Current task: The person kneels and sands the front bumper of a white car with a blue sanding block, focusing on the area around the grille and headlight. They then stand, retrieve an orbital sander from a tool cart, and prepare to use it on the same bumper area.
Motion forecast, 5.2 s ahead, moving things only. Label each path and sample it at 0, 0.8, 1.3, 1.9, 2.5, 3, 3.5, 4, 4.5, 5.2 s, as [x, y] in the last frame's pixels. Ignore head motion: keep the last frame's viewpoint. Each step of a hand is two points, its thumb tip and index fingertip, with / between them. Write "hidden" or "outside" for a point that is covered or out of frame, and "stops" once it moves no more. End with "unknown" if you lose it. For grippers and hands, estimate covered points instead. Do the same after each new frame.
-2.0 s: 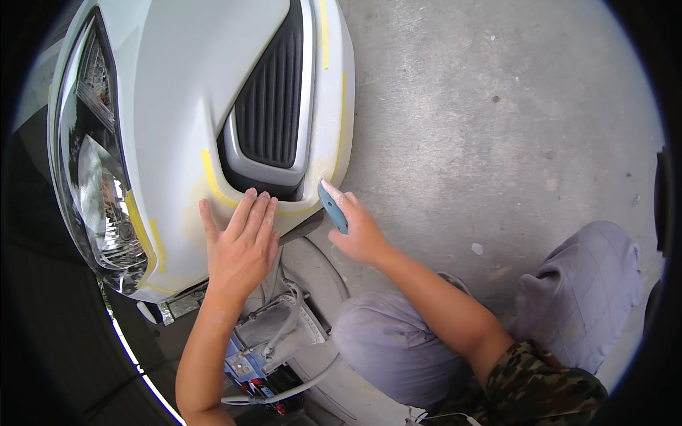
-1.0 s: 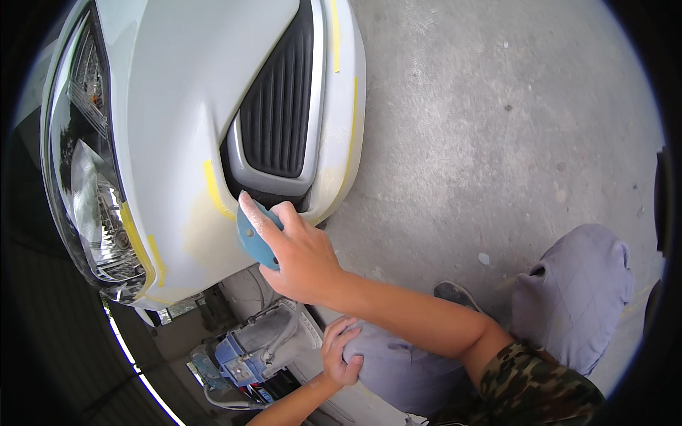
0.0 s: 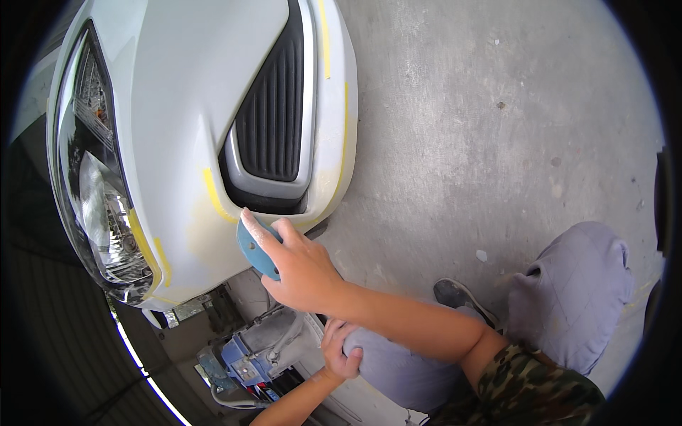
blue sanding block: [257, 247] [244, 229] [251, 237] [279, 234] [344, 168] [365, 156] [354, 189] [320, 218] [353, 190] [437, 127]
left hand: [361, 347]/[354, 321] [360, 353]/[357, 326] [360, 351]/[354, 324] [359, 342]/[353, 317] [294, 253]/[293, 214] [302, 251]/[289, 214] [283, 246]/[267, 210] [287, 248]/[282, 216] [316, 256]/[312, 219] [383, 151]/[370, 108]
right hand: [264, 266]/[239, 201] [271, 258]/[237, 194] [257, 262]/[235, 190] [297, 258]/[263, 208] [345, 202]/[319, 139] [361, 183]/[338, 127] [359, 215]/[327, 173] [331, 234]/[300, 207] [359, 209]/[332, 182] [435, 135]/[421, 104]

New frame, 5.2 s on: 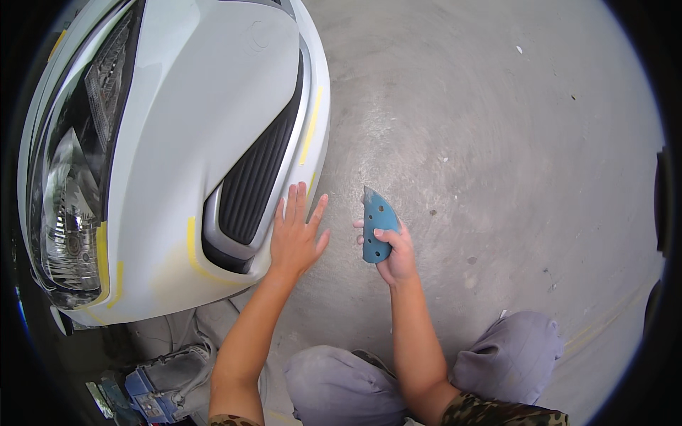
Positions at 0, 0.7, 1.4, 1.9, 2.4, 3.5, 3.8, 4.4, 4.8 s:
blue sanding block: [378, 226] [386, 306] outside outside outside hidden hidden hidden hidden
left hand: [324, 233]/[325, 196] [337, 319]/[332, 289] outside outside outside outside outside [143, 401]/[135, 392] [125, 410]/[119, 400]
right hand: [376, 233]/[369, 204] [379, 313]/[379, 287] outside/[346, 422] outside outside [120, 395]/[115, 385] [131, 397]/[120, 380] [110, 400]/[115, 399] [120, 420]/[125, 415]

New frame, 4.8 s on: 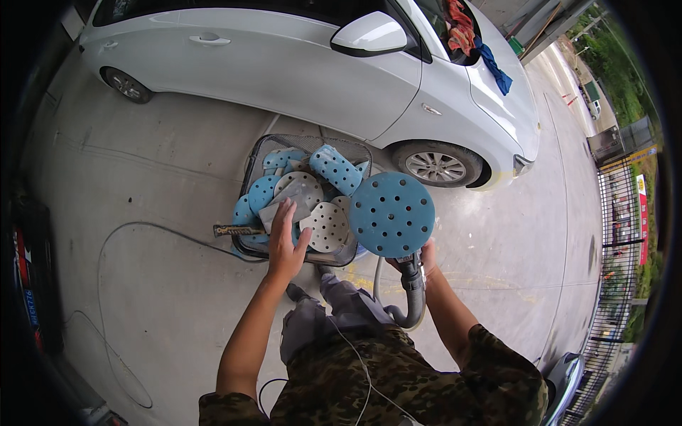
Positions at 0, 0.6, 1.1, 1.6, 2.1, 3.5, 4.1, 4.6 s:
red and black orbital sander with hose: [393, 219] [332, 299] [266, 319] [297, 284] [341, 310] [466, 343] [537, 264] [564, 230]
left hand: [309, 229]/[292, 203] [327, 292]/[315, 270] [255, 311]/[262, 299] [242, 276]/[242, 279] [252, 258]/[250, 261] [418, 266]/[411, 250] [536, 240]/[533, 246] [537, 227]/[532, 229]
right hand: [414, 232]/[393, 229] [346, 314]/[348, 278] [283, 329]/[287, 300] [304, 295]/[313, 281] [342, 319]/[354, 306] [459, 354]/[471, 349] [530, 274]/[541, 268] [559, 235]/[564, 236]

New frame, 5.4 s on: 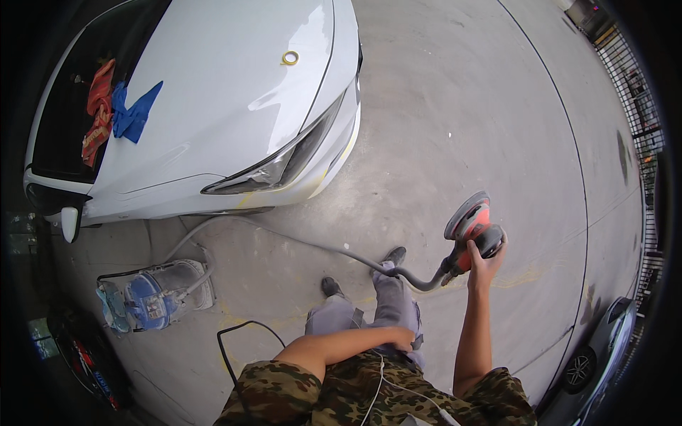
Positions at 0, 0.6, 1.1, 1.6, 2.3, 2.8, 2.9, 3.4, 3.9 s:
red and black orbital sander with hose: [475, 226] [391, 193] [433, 143] [412, 163] [341, 181] [317, 188] [315, 189] [309, 195] [295, 202]
left hand: [411, 357]/[404, 348] [321, 299]/[312, 304] [310, 252]/[305, 243] [313, 192]/[317, 174] [286, 206]/[291, 190] [277, 201]/[285, 191] [277, 201]/[285, 191] [276, 202]/[282, 195] [280, 213]/[280, 197]
right hand: [469, 241]/[497, 226] [392, 209]/[411, 187] [429, 155]/[450, 144] [408, 172]/[432, 163] [342, 193]/[354, 172] [320, 200]/[328, 177] [317, 202]/[325, 179] [308, 207]/[317, 191] [296, 218]/[302, 201]

